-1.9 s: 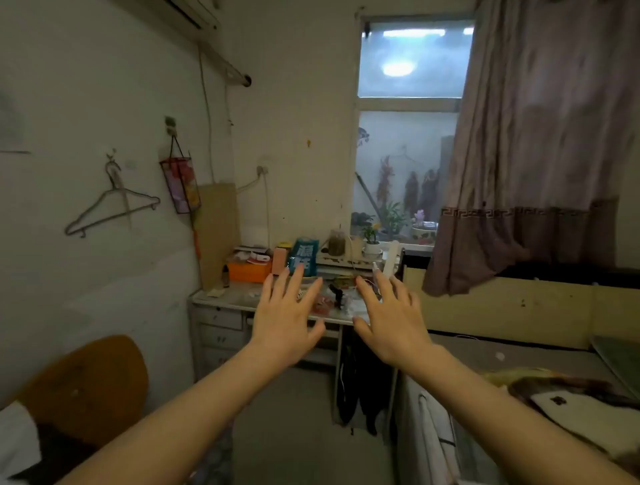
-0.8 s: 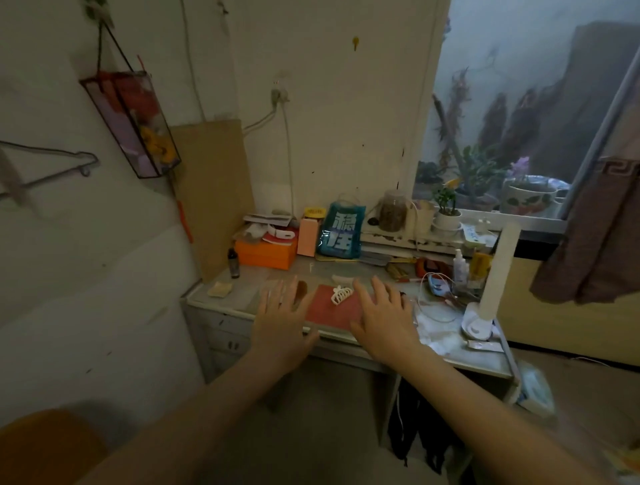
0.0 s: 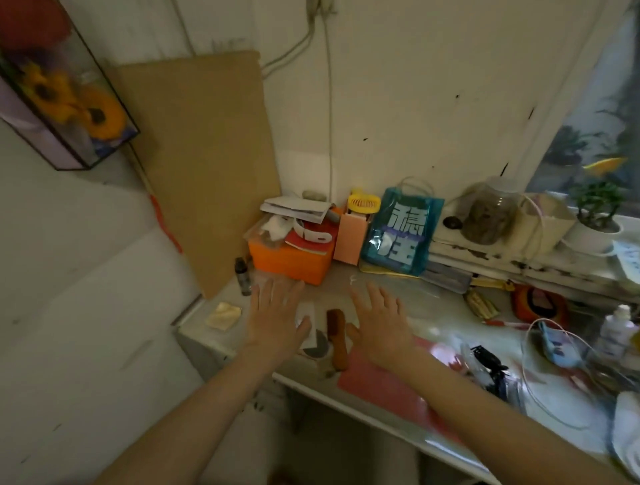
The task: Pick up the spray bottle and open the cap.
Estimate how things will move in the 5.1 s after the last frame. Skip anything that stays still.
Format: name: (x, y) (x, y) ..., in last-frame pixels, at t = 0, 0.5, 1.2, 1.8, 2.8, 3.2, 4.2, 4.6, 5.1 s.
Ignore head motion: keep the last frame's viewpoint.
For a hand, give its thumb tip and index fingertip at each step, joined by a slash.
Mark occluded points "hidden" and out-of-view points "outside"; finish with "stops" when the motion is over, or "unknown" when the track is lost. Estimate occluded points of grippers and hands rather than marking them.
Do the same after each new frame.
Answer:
small spray bottle with black nozzle: (243, 277) (243, 277) (243, 277) (256, 273) (294, 258) (304, 245) (308, 244) (307, 249) (307, 264)
clear plastic bottle cap: hidden hidden hidden (236, 225) (266, 190) (277, 183) (284, 173) (279, 171) (257, 226)
left hand: (310, 311)/(302, 280) (291, 280)/(291, 253) (244, 273)/(242, 255) (250, 255)/(251, 243) (287, 228)/(293, 217) (297, 211)/(302, 207) (312, 205)/(312, 200) (300, 194)/(302, 193) (277, 255)/(276, 243)
right hand: (348, 318)/(352, 278) (318, 282)/(330, 260) (269, 277)/(280, 259) (260, 277)/(273, 261) (285, 247)/(288, 233) (286, 221)/(294, 214) (295, 212)/(298, 206) (295, 216)/(298, 218) (295, 231)/(297, 232)

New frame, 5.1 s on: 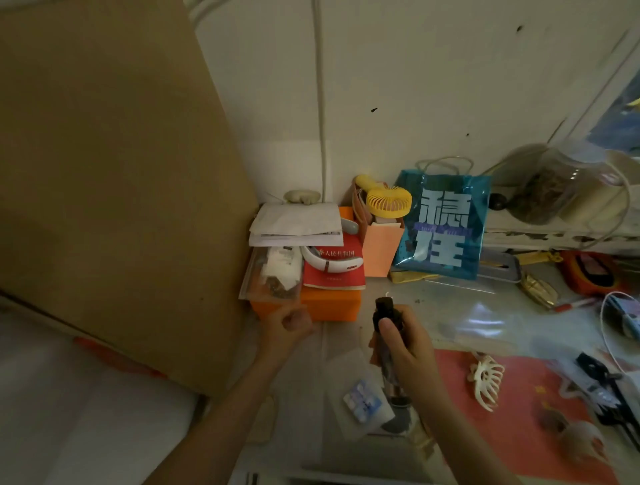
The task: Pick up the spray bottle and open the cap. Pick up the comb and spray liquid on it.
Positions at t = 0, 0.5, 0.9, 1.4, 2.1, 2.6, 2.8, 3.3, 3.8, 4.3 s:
small spray bottle with black nozzle: (390, 350) (397, 382) (393, 394) (403, 396) (483, 403) (534, 385) (536, 385) (531, 390) (532, 412) (535, 421)
clear plastic bottle cap: (297, 319) (289, 351) (293, 362) (308, 360) (308, 360) hidden hidden hidden hidden hidden
brown wooden comb: (403, 378) (403, 378) (403, 378) (403, 378) (403, 378) (403, 378) (403, 378) (403, 378) (415, 396) (420, 397)
left hand: (317, 328)/(307, 309) (304, 367)/(297, 345) (305, 380)/(300, 360) (319, 380)/(301, 347) (396, 381)/(386, 347) (435, 385)/(393, 342) (428, 383)/(389, 341) (422, 387)/(396, 356) (423, 390)/(391, 346) (430, 397)/(396, 355)
right hand: (378, 322)/(372, 315) (384, 350)/(379, 351) (380, 363)/(376, 365) (393, 363)/(386, 358) (473, 364)/(467, 367) (519, 354)/(504, 355) (516, 351)/(506, 355) (515, 358)/(500, 361) (516, 381)/(503, 380) (518, 389)/(506, 390)

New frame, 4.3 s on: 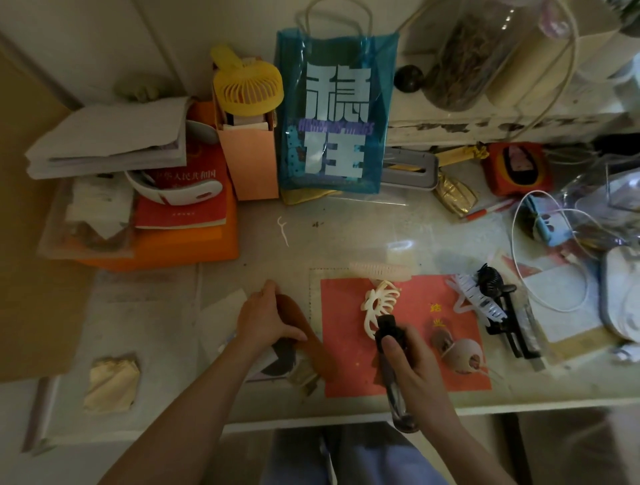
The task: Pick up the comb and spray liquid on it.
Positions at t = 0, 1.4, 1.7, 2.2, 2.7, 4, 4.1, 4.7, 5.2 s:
small spray bottle with black nozzle: (394, 375) hidden hidden hidden hidden hidden hidden (357, 169) (328, 258)
brown wooden comb: (305, 335) hidden hidden hidden hidden hidden hidden (233, 147) (250, 275)

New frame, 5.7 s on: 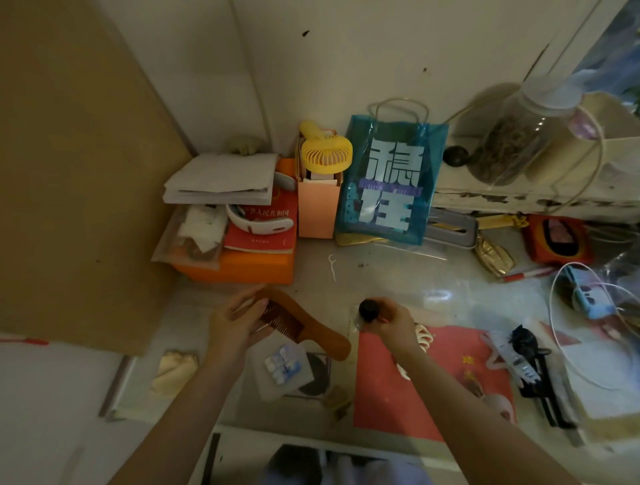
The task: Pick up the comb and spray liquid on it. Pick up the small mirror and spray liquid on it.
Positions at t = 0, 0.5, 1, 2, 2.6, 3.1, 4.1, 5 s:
brown wooden comb: (302, 323) (298, 346) (263, 381) (222, 377) (226, 382) (227, 392) (222, 381) hidden
small folding mirror with blue patterned cover: (282, 365) (282, 365) (282, 365) (282, 365) (282, 365) (282, 365) (285, 365) (359, 255)
left hand: (266, 300)/(265, 283) (256, 334)/(254, 319) (219, 369)/(218, 354) (206, 358)/(200, 348) (207, 362)/(202, 351) (236, 361)/(238, 344) (271, 360)/(276, 356) (340, 278)/(360, 214)
right hand: (362, 327)/(364, 305) (329, 375)/(338, 338) (287, 402)/(291, 382) (239, 408)/(251, 390) (241, 408)/(255, 391) (272, 386)/(299, 366) (279, 379)/(303, 353) (333, 294)/(365, 239)

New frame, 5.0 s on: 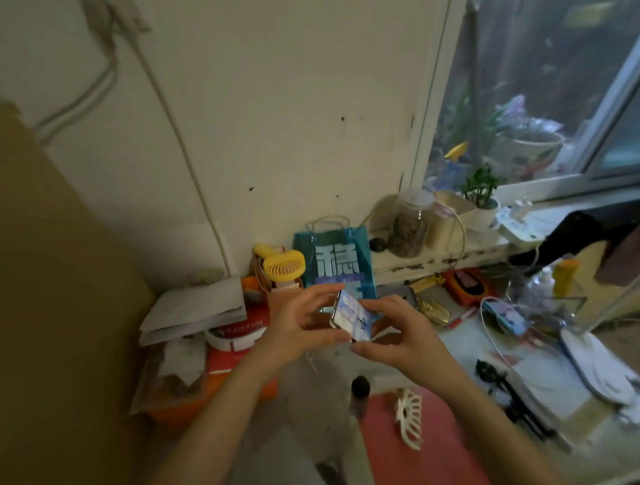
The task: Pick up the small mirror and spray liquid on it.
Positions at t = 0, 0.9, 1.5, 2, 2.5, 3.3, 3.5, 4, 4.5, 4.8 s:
small spray bottle with black nozzle: (359, 397) (359, 397) (359, 397) (359, 397) (359, 397) (359, 397) (359, 397) (359, 397) (364, 384) (376, 353)
small folding mirror with blue patterned cover: (353, 316) (423, 214) (436, 199) (442, 208) (448, 218) (408, 267) (388, 285) (319, 354) (317, 360) (331, 345)
left hand: (346, 338)/(344, 288) (439, 238)/(408, 195) (453, 213)/(417, 178) (480, 212)/(435, 162) (447, 227)/(425, 184) (413, 292)/(374, 246) (392, 314)/(353, 266) (312, 382)/(286, 340) (316, 388)/(286, 348) (332, 372)/(296, 334)
right hand: (347, 348)/(353, 304) (453, 226)/(435, 186) (457, 231)/(430, 191) (450, 239)/(443, 196) (484, 240)/(471, 191) (455, 287)/(420, 239) (434, 306)/(406, 259) (374, 401)/(362, 355) (364, 394)/(359, 374) (379, 353)/(373, 336)

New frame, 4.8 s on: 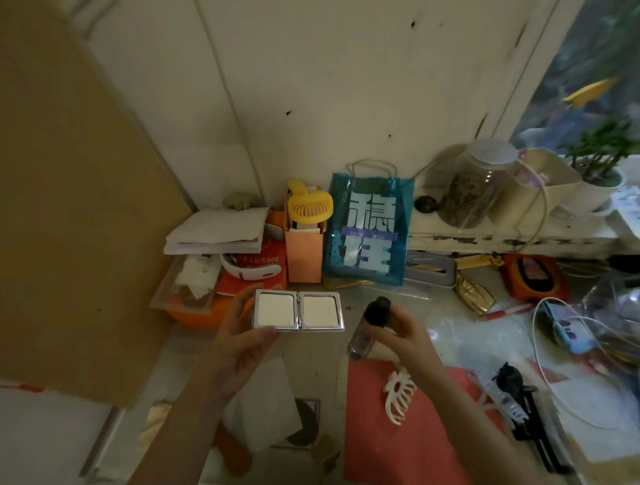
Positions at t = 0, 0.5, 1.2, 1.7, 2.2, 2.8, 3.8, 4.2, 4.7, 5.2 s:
small spray bottle with black nozzle: (369, 328) (515, 276) hidden hidden hidden hidden (489, 217) (369, 277) (346, 316) (343, 332)
small folding mirror with blue patterned cover: (298, 310) (343, 245) (440, 40) outside outside (521, 22) (319, 203) (277, 260) (264, 306) (267, 319)
left hand: (276, 341)/(269, 287) (323, 292)/(298, 216) (412, 110)/outside (456, 52)/outside (470, 68)/outside (499, 111)/outside (303, 256)/(272, 165) (260, 301)/(246, 229) (255, 332)/(238, 287) (248, 344)/(244, 301)
right hand: (367, 330)/(367, 311) (505, 236)/(465, 211) unknown

